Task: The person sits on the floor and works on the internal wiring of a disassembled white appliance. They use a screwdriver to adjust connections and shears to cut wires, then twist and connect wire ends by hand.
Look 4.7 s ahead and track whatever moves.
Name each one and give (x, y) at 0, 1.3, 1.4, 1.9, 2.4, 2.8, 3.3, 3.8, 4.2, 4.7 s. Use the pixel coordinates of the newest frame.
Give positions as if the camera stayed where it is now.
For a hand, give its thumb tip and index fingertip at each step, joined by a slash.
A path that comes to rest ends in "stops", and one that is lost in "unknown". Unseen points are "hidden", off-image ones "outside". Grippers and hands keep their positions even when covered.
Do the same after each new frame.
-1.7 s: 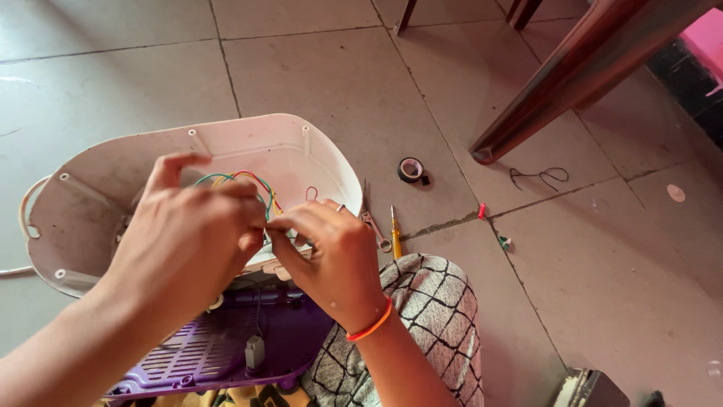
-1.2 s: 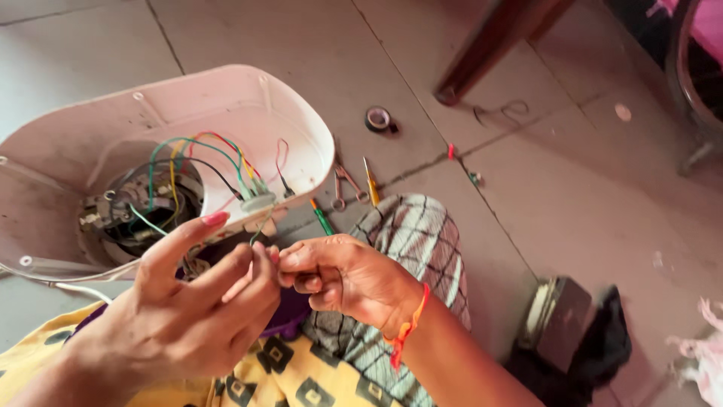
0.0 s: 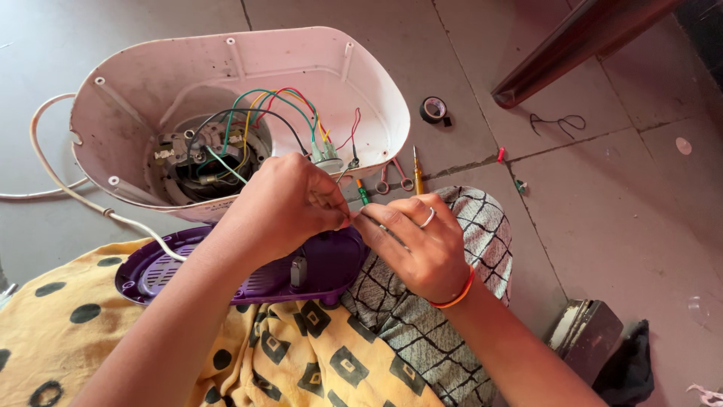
thin dark green wire: (342, 177) (383, 226) (386, 230) (366, 206) (345, 182) (350, 180) (352, 181) (362, 227) (372, 213) (382, 213)
left hand: (338, 220)/(343, 211) (374, 229)/(374, 234) (381, 236)/(380, 241) (378, 247)/(378, 238) (355, 256)/(350, 242) (360, 239)/(362, 237) (361, 240)/(365, 228) (335, 233)/(345, 213) (362, 222)/(358, 191) (375, 226)/(378, 206)
right hand: (370, 236)/(356, 214) (395, 239)/(392, 228) (400, 238)/(397, 227) (396, 238)/(401, 235) (376, 262)/(378, 234) (384, 231)/(384, 225) (383, 236)/(387, 225) (392, 228)/(384, 212) (401, 218)/(396, 207) (399, 221)/(392, 213)

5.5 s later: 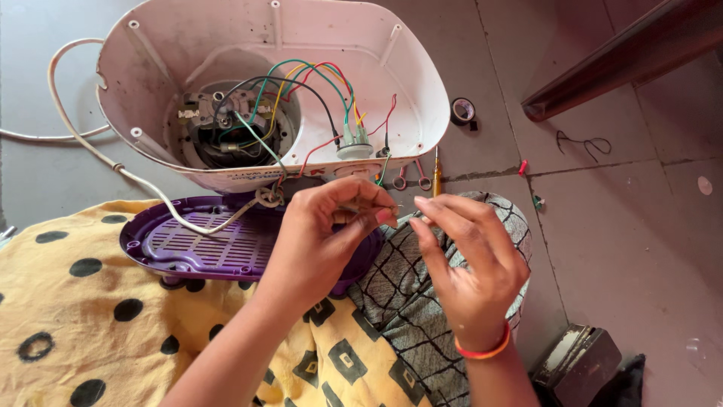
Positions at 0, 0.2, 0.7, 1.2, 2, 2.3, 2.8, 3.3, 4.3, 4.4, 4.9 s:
thin dark green wire: (400, 208) (402, 206) (403, 213) (382, 171) (390, 218) (390, 220) (370, 193) (374, 190) (363, 182) (358, 181) (364, 180)
left hand: (382, 216)/(387, 211) (384, 213)/(394, 205) (396, 211)/(377, 187) (371, 251)/(392, 222) (381, 221)/(364, 201) (380, 221)/(361, 200) (374, 266)/(381, 253) (357, 216)/(350, 198) (358, 250)/(371, 220) (352, 235)/(366, 211) (353, 221)/(370, 209)
right hand: (417, 219)/(428, 200) (414, 207)/(421, 190) (411, 205)/(415, 195) (409, 228)/(410, 220) (412, 222)/(402, 212) (402, 220)/(398, 210) (397, 250)/(395, 241) (403, 213)/(413, 206) (390, 224)/(383, 227) (396, 214)/(388, 219) (379, 222)/(384, 206)

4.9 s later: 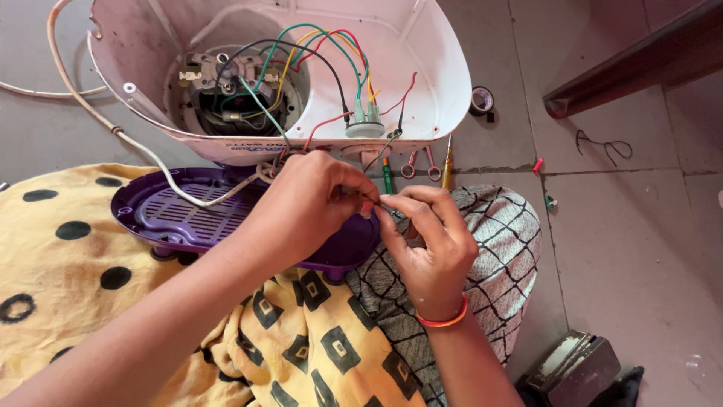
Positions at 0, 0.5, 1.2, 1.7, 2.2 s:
left hand: (356, 207)/(375, 195) (350, 203)/(367, 199) (350, 216)/(363, 205) (356, 237)/(364, 218) (360, 209)/(371, 205)
right hand: (382, 209)/(390, 194) (384, 210)/(388, 201) (373, 215)/(380, 206) (391, 218)/(382, 218) (386, 211)/(395, 206)

